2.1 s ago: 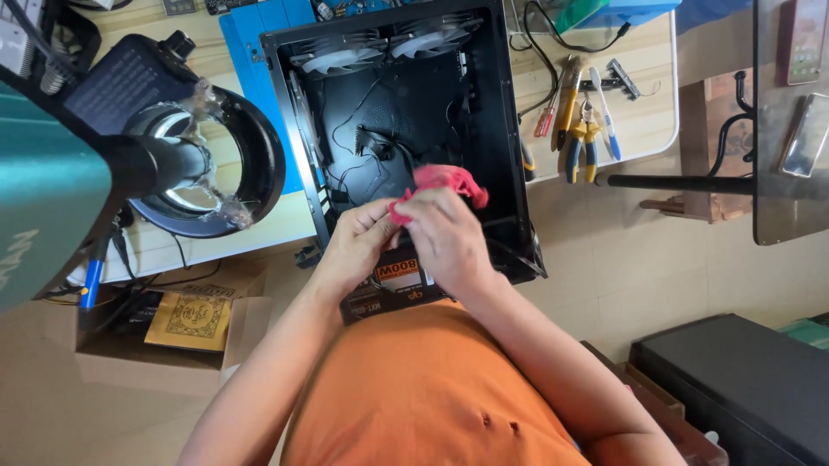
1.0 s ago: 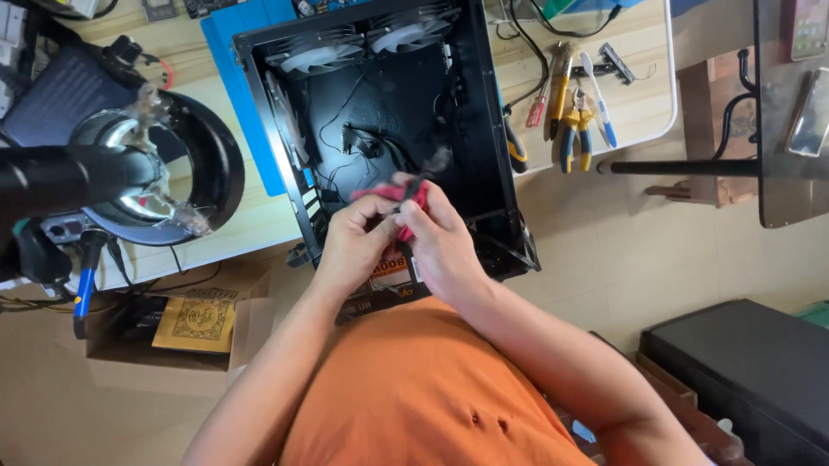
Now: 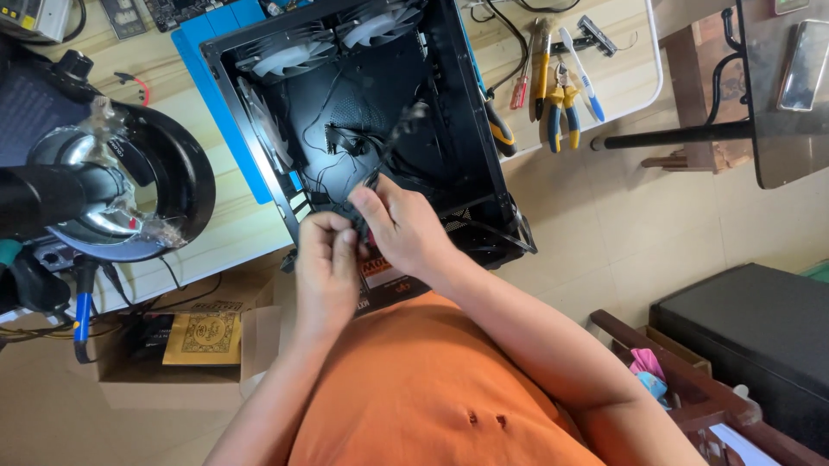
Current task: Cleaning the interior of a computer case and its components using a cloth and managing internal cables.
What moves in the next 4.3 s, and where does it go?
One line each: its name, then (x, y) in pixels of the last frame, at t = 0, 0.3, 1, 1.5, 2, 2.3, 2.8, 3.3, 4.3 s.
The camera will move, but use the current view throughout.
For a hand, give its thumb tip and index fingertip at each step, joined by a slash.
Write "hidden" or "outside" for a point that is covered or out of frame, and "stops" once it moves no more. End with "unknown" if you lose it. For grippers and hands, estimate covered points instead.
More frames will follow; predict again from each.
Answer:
red cloth: (370, 236) (419, 230) (483, 251) (415, 68) (445, 106) (440, 100) (442, 84) (426, 108) (489, 89)
flat black power cable: (378, 166) (372, 160) (302, 238) stops
black internal cable bundle: (421, 104) (421, 104) (417, 137) (388, 155) (398, 157) (398, 157) (398, 158) (391, 164) (404, 140)
left hand: (345, 228)/(347, 223) (318, 168)/(307, 159) (431, 186)/(439, 160) (430, 234)/(386, 235) (439, 231)/(408, 212) (435, 233)/(403, 210) (426, 235)/(390, 219) (422, 233)/(382, 222) (426, 233)/(387, 229)
right hand: (363, 189)/(357, 200) (433, 240)/(409, 215) (492, 242)/(465, 217) (451, 115)/(429, 103) (455, 122)/(461, 108) (464, 117)/(473, 110) (472, 58)/(473, 62) (436, 119)/(442, 105) (548, 45)/(523, 69)

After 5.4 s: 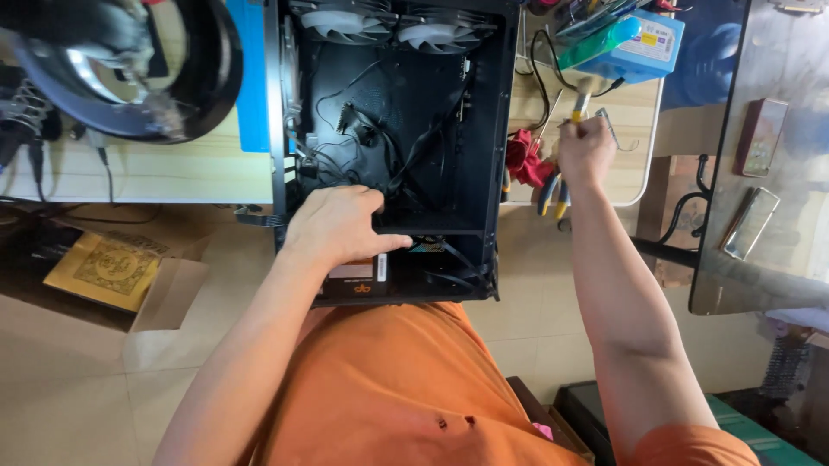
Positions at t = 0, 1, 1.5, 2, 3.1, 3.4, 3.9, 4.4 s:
yellow-handled brush: (578, 113) (456, 144) (454, 132) (461, 155) (456, 133) (445, 189) (374, 213) (431, 102)
left hand: (405, 244)/(377, 215) (392, 243)/(370, 225) (391, 243)/(367, 227) (391, 240)/(367, 226) (392, 239)/(366, 229) (392, 241)/(371, 220) (386, 222)/(395, 193) (430, 94)/(435, 100)
right hand: (569, 128)/(573, 135) (465, 147)/(470, 149) (471, 147)/(479, 151) (472, 154)/(479, 154) (463, 144)/(466, 133) (446, 190)/(451, 187) (367, 241)/(371, 210) (476, 235)/(503, 212)

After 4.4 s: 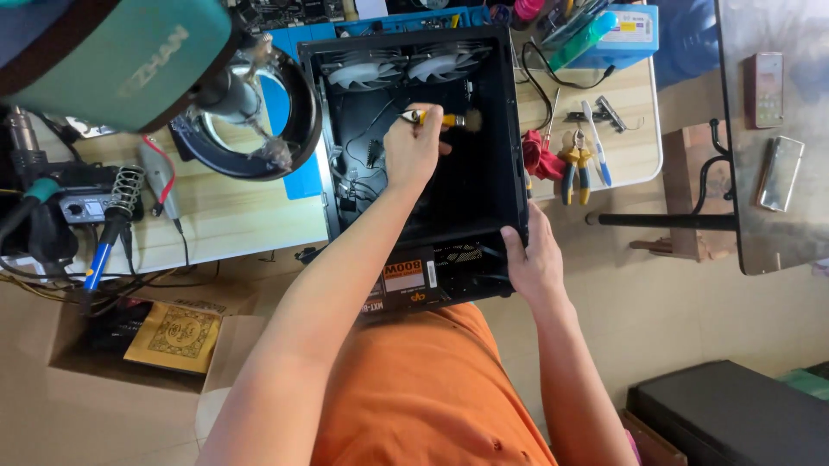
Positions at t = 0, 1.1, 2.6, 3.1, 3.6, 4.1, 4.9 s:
yellow-handled brush: (444, 119) (459, 104) (471, 138) (481, 137) (477, 178) (475, 153) (473, 156)
black computer case: (417, 168) (421, 172) (417, 171) (415, 167) (408, 166) stops
left hand: (442, 112)/(447, 116) (478, 107)/(482, 98) (479, 158)/(473, 157) (474, 162)/(488, 132) (481, 188)/(483, 189) (478, 167)/(472, 166) (476, 168)/(469, 164)

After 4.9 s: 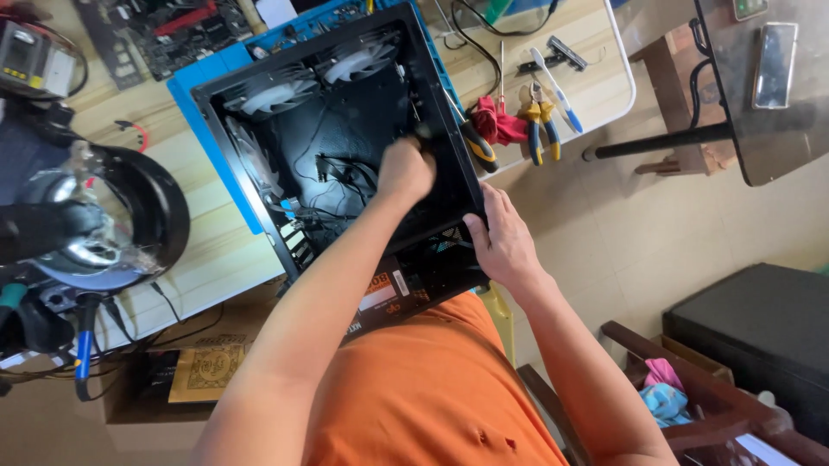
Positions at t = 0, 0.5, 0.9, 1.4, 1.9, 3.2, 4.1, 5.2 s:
yellow-handled brush: (422, 142) (413, 176) (394, 187) (369, 181) (370, 150) (382, 167) (354, 114) (379, 159)
black computer case: (352, 168) (350, 164) (342, 180) (313, 190) (311, 190) (318, 193) (318, 190) (321, 187)
left hand: (428, 155)/(422, 151) (418, 183)/(418, 173) (399, 201)/(403, 191) (371, 196)/(377, 188) (378, 172)/(381, 168) (394, 182)/(396, 187) (366, 130)/(370, 139) (395, 188)/(394, 191)
right hand: (466, 214)/(478, 183) (462, 193)/(466, 165) (453, 210)/(453, 173) (423, 211)/(422, 176) stops

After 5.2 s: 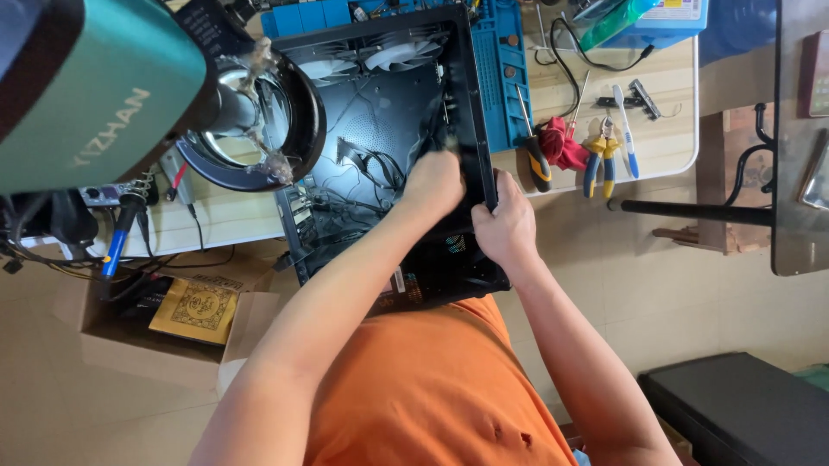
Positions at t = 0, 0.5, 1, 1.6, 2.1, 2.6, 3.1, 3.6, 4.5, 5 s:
yellow-handled brush: (451, 148) (445, 140) (433, 169) (414, 215) (400, 276) (401, 189) (338, 135) (358, 128) (392, 116) (360, 139)
black computer case: (389, 158) (387, 160) (387, 165) (380, 167) (358, 182) (384, 172) (377, 173) (384, 176) stops
left hand: (459, 180)/(454, 183) (456, 157)/(451, 150) (456, 192)/(455, 187) (414, 231)/(423, 209) (382, 337)/(377, 280) (322, 211)/(298, 183) (307, 202)/(263, 169) (294, 207)/(276, 178) (295, 212)/(270, 170) (291, 211)/(270, 172)
right hand: (485, 208)/(489, 178) (486, 206)/(489, 181) (484, 206)/(489, 187) (473, 211)/(489, 184) (382, 277)/(384, 257) (395, 189)/(387, 178) (342, 139)/(329, 128) (335, 153)/(336, 150) (374, 150)/(377, 144) (346, 147)/(339, 142)

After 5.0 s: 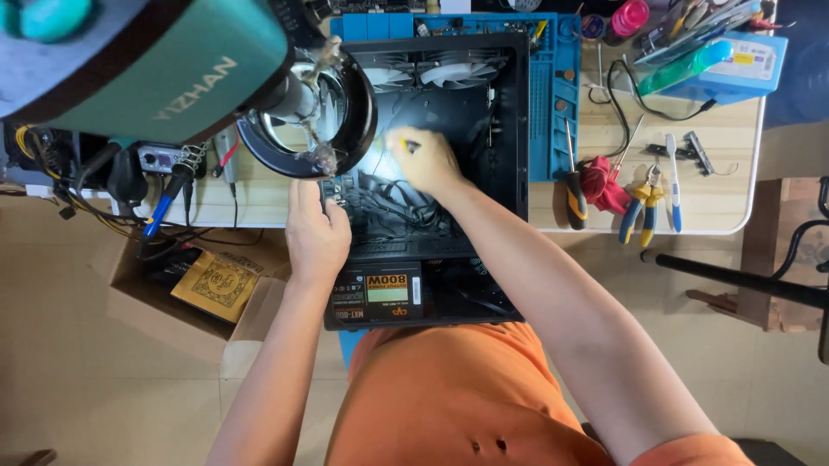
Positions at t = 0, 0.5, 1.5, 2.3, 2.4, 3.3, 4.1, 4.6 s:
yellow-handled brush: (405, 144) (381, 159) (446, 181) (371, 197) (363, 199) (386, 210) stops
black computer case: (425, 181) (425, 177) (424, 176) (423, 179) (421, 180) (422, 189) (416, 196) (409, 202)
left hand: (328, 202)/(315, 161) (323, 201)/(314, 164) (335, 207)/(315, 180) (354, 239)/(336, 224) (350, 239)/(336, 228) (346, 236)/(331, 225) (316, 107)/(325, 101) (326, 32)/outside
right hand: (390, 150)/(384, 144) (373, 162)/(374, 169) (447, 176)/(450, 185) (368, 200)/(365, 204) (370, 201)/(366, 206) (409, 217)/(413, 203) (379, 262)/(406, 237) (365, 256)/(398, 238)

